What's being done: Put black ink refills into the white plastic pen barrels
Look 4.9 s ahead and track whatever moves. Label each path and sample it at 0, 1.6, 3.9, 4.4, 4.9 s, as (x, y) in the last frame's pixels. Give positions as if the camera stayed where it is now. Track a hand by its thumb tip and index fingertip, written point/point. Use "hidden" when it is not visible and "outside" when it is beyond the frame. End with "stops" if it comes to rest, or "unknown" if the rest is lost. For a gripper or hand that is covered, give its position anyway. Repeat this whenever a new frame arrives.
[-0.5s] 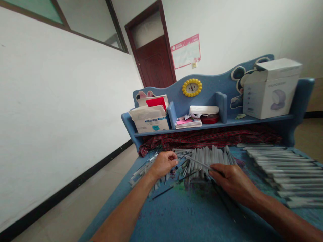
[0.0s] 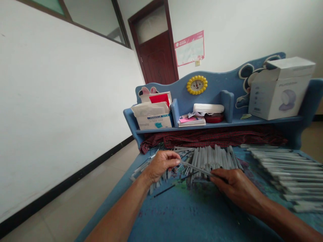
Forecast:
left hand: (180, 162)/(181, 161) (182, 166)/(181, 165) (180, 162)/(181, 163) (183, 166)/(183, 168) (181, 160)/(181, 162)

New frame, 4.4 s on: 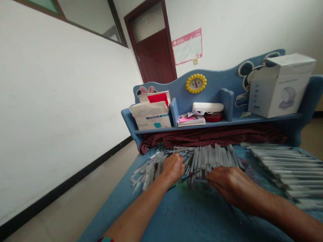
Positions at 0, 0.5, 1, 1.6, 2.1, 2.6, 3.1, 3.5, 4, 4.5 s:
translucent white pen barrel: hidden hidden hidden hidden hidden (199, 169) (222, 168) (216, 171) (212, 175) (206, 175)
black ink refill: hidden hidden (182, 157) (182, 156) (180, 157) (183, 158) (198, 188) (203, 181) (205, 190) hidden
left hand: (183, 166)/(184, 168) (181, 160)/(182, 163) (185, 166)/(184, 162) (184, 166)/(183, 164) (184, 166)/(182, 165) (187, 167)/(184, 166) (194, 196)/(199, 193) (196, 190)/(199, 186) (207, 189)/(207, 181) (203, 171)/(206, 177)
right hand: (214, 181)/(216, 190) (220, 166)/(218, 169) (214, 160)/(210, 163) (208, 158)/(206, 162) (205, 158)/(205, 162) (210, 172)/(208, 168) (225, 163)/(221, 161) (227, 170)/(224, 173) (216, 183)/(213, 183) (217, 176)/(213, 177)

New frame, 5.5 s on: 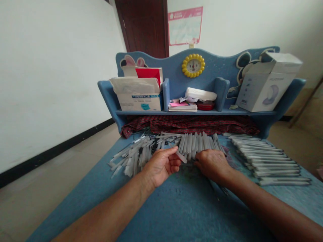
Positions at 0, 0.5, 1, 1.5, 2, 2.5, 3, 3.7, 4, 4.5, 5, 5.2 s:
translucent white pen barrel: (180, 156) (178, 153) (180, 155) (181, 155) (182, 152) (182, 153) (181, 152) (180, 152) (180, 151) (180, 148) (186, 140) (197, 133)
small black pen plug: hidden (194, 156) (188, 164) (189, 163) (193, 156) (193, 158) (192, 159) (192, 159) (193, 159) (196, 156) hidden hidden
left hand: (178, 149)/(180, 155) (175, 148)/(177, 152) (178, 150)/(180, 154) (179, 150)/(180, 154) (178, 148)/(180, 152) (179, 148)/(178, 151) (178, 149)/(179, 151) (179, 148)/(178, 151) (180, 149)/(179, 151) (179, 147)/(179, 148) (175, 140)/(175, 137) (163, 141)/(163, 140)
right hand: (198, 162)/(201, 165) (196, 155)/(193, 157) (189, 166)/(187, 164) (190, 164)/(189, 163) (195, 161)/(192, 161) (195, 155)/(194, 170) (193, 162)/(196, 166) (193, 162)/(195, 165) (193, 158)/(197, 171) (195, 157)/(196, 164) (204, 151)/(204, 166) (212, 143)/(210, 153)

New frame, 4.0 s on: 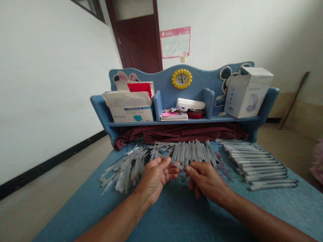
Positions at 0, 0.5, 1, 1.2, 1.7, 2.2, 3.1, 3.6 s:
translucent white pen barrel: (172, 162) (172, 159) (177, 151) (188, 142) (191, 145) (190, 148) (185, 154) (181, 167)
left hand: (172, 159)/(171, 162) (170, 159)/(170, 159) (165, 151)/(166, 148) (155, 152)/(156, 152) unknown
right hand: (184, 168)/(189, 181) (186, 167)/(188, 175) (193, 161)/(195, 176) (202, 152)/(202, 162) (204, 149)/(203, 154) (205, 149)/(205, 154) (204, 153)/(203, 160) (196, 169)/(202, 179)

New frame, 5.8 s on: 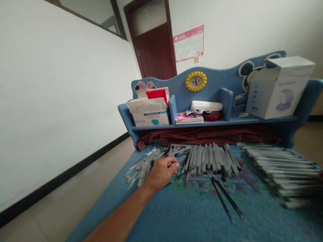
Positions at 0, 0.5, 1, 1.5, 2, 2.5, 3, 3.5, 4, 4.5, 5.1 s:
translucent white pen barrel: hidden hidden hidden (176, 148) (180, 153) (179, 156) (188, 173) (190, 173) (191, 173) (181, 171) (183, 164)
black ink refill: (227, 197) (227, 197) (227, 197) (227, 197) (218, 186) (200, 186) (186, 207) (187, 207) (194, 205) hidden hidden
left hand: (179, 165)/(179, 168) (172, 158)/(173, 156) (173, 155)/(174, 157) (179, 158)/(177, 159) (184, 164)/(183, 162) (184, 162)/(181, 163) (191, 169)/(188, 174) (193, 170)/(190, 174) (195, 172)/(193, 166) (186, 162)/(186, 164) (185, 160)/(186, 162)

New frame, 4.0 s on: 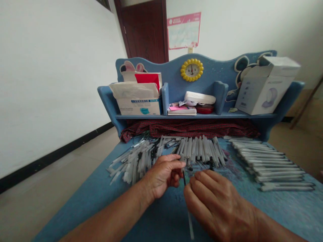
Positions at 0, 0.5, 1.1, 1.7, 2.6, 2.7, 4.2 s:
translucent white pen barrel: (182, 165) (172, 163) (175, 156) (184, 166) (181, 160) (181, 160) (175, 155)
small black pen plug: hidden hidden hidden (188, 173) (191, 170) (191, 171) (193, 167)
left hand: (186, 165)/(184, 158) (178, 154)/(177, 156) (176, 153)/(178, 154) (185, 161)/(186, 165) (187, 162)/(187, 165) (187, 162)/(187, 165) (186, 161)/(184, 160)
right hand: (192, 205)/(185, 198) (206, 162)/(211, 167) (200, 178)/(200, 183) (195, 184)/(190, 187) (198, 179)/(192, 176) (198, 180)/(192, 177) (197, 170)/(195, 175)

